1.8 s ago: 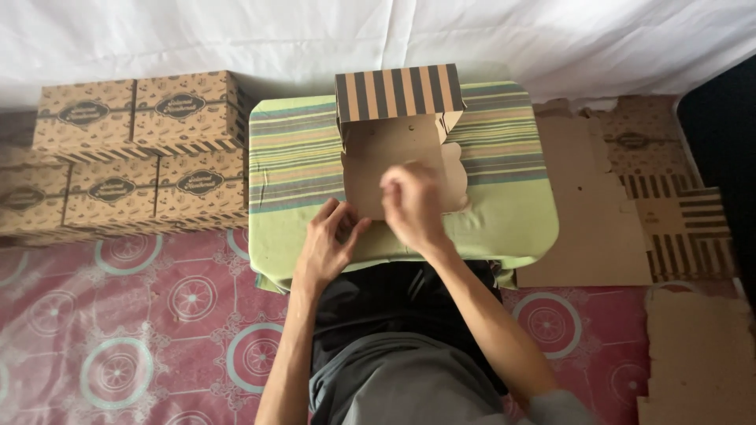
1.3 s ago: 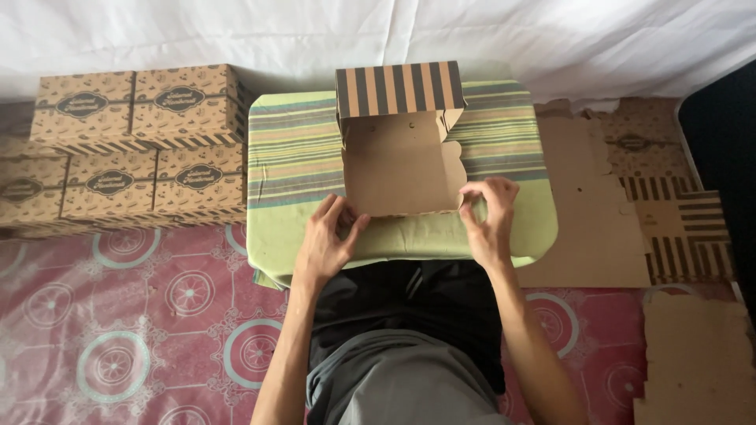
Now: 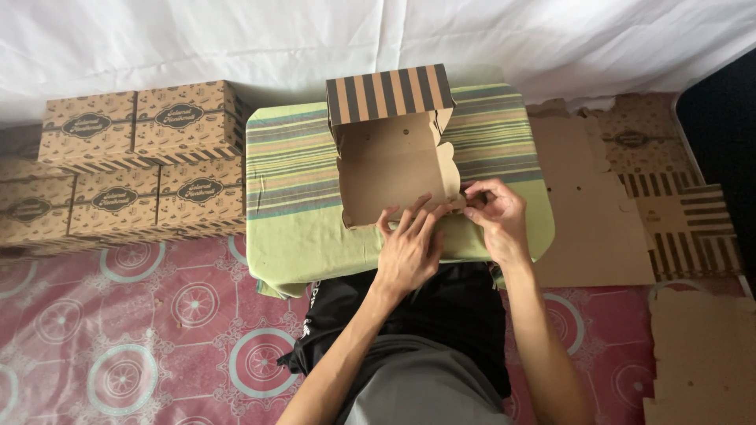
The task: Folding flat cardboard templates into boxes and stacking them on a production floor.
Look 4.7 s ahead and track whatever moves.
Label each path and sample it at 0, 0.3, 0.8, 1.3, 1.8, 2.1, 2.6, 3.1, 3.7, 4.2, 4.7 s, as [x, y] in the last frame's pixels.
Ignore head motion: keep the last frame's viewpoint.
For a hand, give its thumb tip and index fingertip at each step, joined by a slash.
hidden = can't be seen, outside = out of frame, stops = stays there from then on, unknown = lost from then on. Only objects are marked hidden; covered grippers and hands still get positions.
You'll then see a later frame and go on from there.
printed cardboard box with striped sides: [393, 149] [392, 150] [391, 144] [393, 148] [394, 149] [397, 152] [396, 151] [398, 150] [405, 137] [436, 121] [403, 113]
left hand: [438, 232]/[451, 204] [437, 233]/[444, 206] [438, 235]/[448, 204] [437, 237]/[448, 205] [439, 236]/[451, 206] [452, 219]/[451, 214] [437, 211]/[437, 186] [350, 210]/[384, 180] [398, 228]/[392, 222] [325, 184]/[305, 162] [344, 190]/[316, 153]
right hand: [458, 213]/[466, 191] [454, 210]/[455, 194] [455, 210]/[454, 196] [453, 215]/[454, 203] [453, 212]/[451, 198] [457, 207]/[452, 198] [449, 209]/[445, 203] [449, 209]/[450, 216] [453, 211]/[480, 172] [505, 171]/[516, 113] [480, 56]/[445, 28]

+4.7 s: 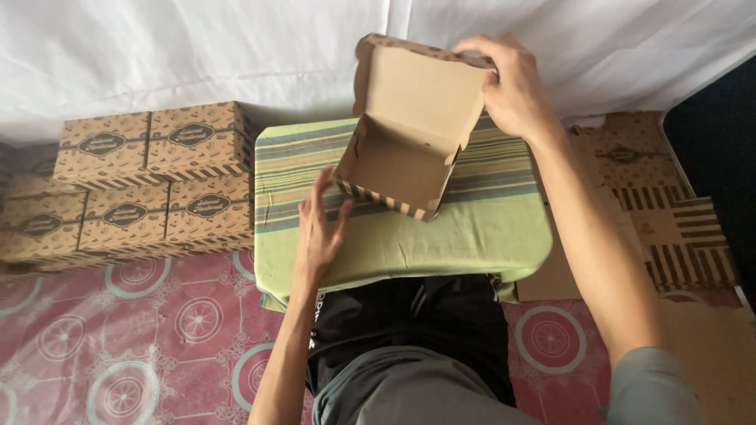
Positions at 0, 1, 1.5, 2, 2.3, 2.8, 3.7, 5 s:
printed cardboard box with striped sides: [413, 130] [406, 167] [409, 170] [410, 169] [410, 169] [411, 173] [412, 169] [404, 174]
left hand: [355, 203]/[328, 167] [359, 211]/[345, 178] [356, 210]/[351, 186] [369, 211]/[366, 188] [363, 213]/[367, 189] [356, 218]/[366, 202] [362, 186]/[344, 171] [380, 190]/[339, 160]
right hand: [488, 77]/[454, 51] [477, 169]/[450, 149] [455, 208]/[444, 186] [453, 207]/[445, 184] [461, 203]/[453, 176] [453, 207]/[454, 182] [458, 201]/[459, 180] [451, 207]/[454, 186]

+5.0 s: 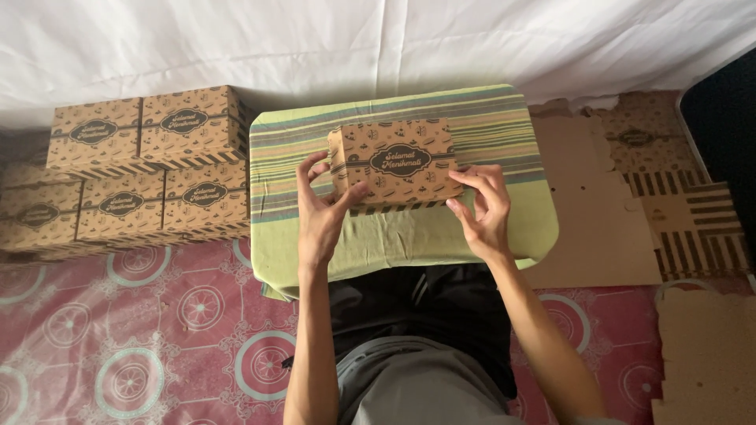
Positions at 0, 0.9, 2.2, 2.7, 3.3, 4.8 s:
printed cardboard box with striped sides: [396, 163] [397, 170] [397, 172] [404, 182] [414, 169] outside
left hand: [371, 181]/[329, 150] [357, 190]/[327, 175] [362, 199]/[338, 185] [366, 216]/[347, 191] [461, 248]/[442, 198] [22, 195]/outside
right hand: [445, 196]/[447, 174] [451, 199]/[452, 176] [449, 197]/[448, 182] [451, 193]/[468, 147] [452, 197]/[496, 142] [451, 218]/[436, 192]

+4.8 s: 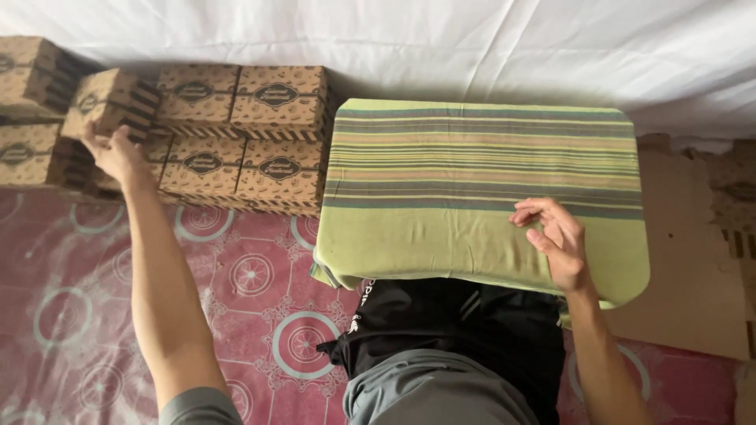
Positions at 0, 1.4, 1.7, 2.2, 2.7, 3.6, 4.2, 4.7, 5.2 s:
printed cardboard box with striped sides: [111, 106] [110, 91] [111, 92] [108, 89] [108, 89] [110, 87] stops
left hand: [127, 136]/[89, 113] [152, 127]/[118, 101] [163, 128]/[137, 104] [167, 130]/[140, 108] [161, 134]/[127, 100] [164, 138]/[124, 98] [201, 159]/[154, 142] [191, 156]/[166, 133] [234, 116]/[258, 105]

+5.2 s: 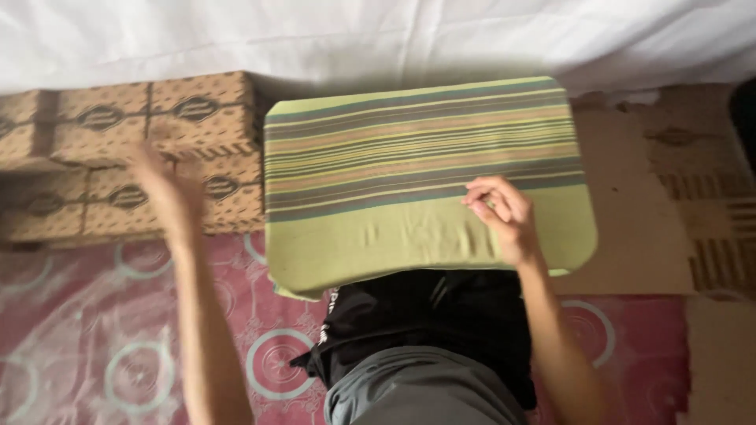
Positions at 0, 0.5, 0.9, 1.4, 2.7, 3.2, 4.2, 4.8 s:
scalloped cardboard box template: [624, 203] [624, 203] [624, 203] [627, 206] [678, 174] [480, 176] [406, 179] [414, 176]
left hand: [144, 142]/[174, 126] [327, 178]/[306, 148] [332, 172]/[313, 147] [335, 172]/[314, 149] [334, 176]/[312, 151] [325, 173]/[307, 151] [353, 168]/[333, 134] [353, 159]/[344, 129]
right hand: [474, 209]/[469, 189] [608, 194]/[613, 195] [558, 232]/[573, 224] [568, 265]/[578, 234] [710, 220]/[720, 213] [416, 242]/[407, 236] [486, 173]/[492, 148] [488, 172]/[495, 163]

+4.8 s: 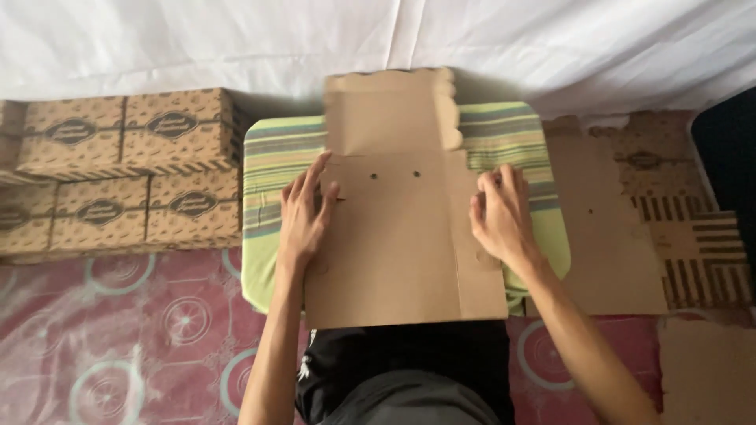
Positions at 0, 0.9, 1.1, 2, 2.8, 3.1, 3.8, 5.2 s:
scalloped cardboard box template: [399, 203] [412, 234] [405, 229] [404, 217] [404, 218] [405, 217] [414, 215] [413, 172]
left hand: [338, 187]/[329, 155] [368, 221]/[348, 180] [396, 216]/[353, 170] [348, 246]/[340, 217] [369, 307]/[356, 257] [393, 292]/[390, 272] [406, 278]/[390, 250] [383, 238]/[382, 195]
right hand: [472, 201]/[480, 193] [518, 205]/[494, 176] [471, 201]/[456, 185] [383, 251]/[384, 204] [385, 242]/[385, 194] [413, 218]/[405, 185] [451, 245]/[463, 224] [462, 210]/[448, 186]

